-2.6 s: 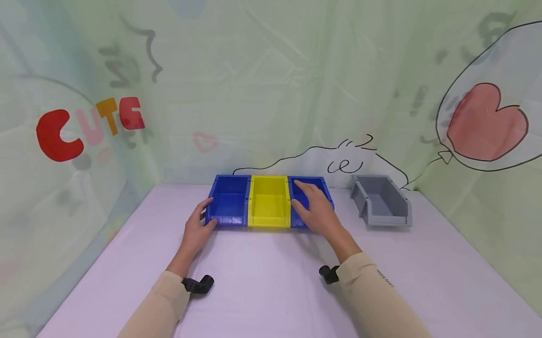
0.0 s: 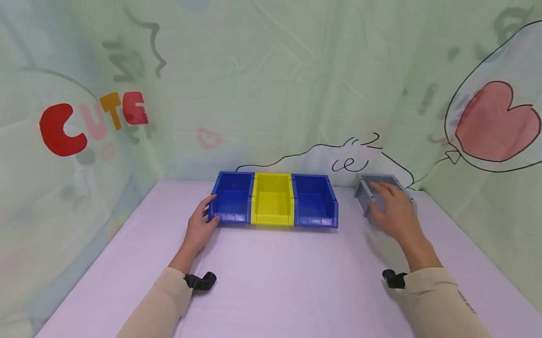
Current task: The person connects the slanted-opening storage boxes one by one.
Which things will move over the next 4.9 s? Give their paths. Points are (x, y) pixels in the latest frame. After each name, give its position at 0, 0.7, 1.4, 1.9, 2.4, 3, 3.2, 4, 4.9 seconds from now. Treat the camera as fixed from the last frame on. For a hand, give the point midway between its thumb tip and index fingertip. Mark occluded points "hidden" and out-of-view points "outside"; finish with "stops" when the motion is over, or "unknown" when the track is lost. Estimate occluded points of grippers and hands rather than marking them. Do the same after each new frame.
gray storage box: (385, 200) (385, 200) (385, 201) (381, 203) (382, 204) (384, 203) (382, 200) (370, 190) (363, 189)
right hand: (385, 193) (415, 196) (422, 208) (417, 211) (417, 213) (416, 209) (417, 206) (407, 195) (398, 194)

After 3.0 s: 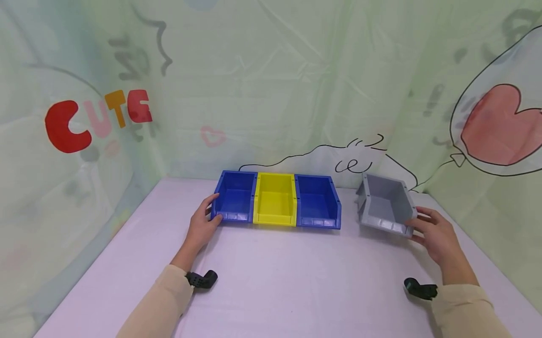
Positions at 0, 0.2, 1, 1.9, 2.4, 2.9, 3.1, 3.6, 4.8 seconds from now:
gray storage box: (387, 205) (386, 202) (374, 191) (366, 191) stops
right hand: (420, 211) (420, 209) (411, 198) (402, 196) (401, 195) (400, 196) (400, 196) (395, 184) (358, 194)

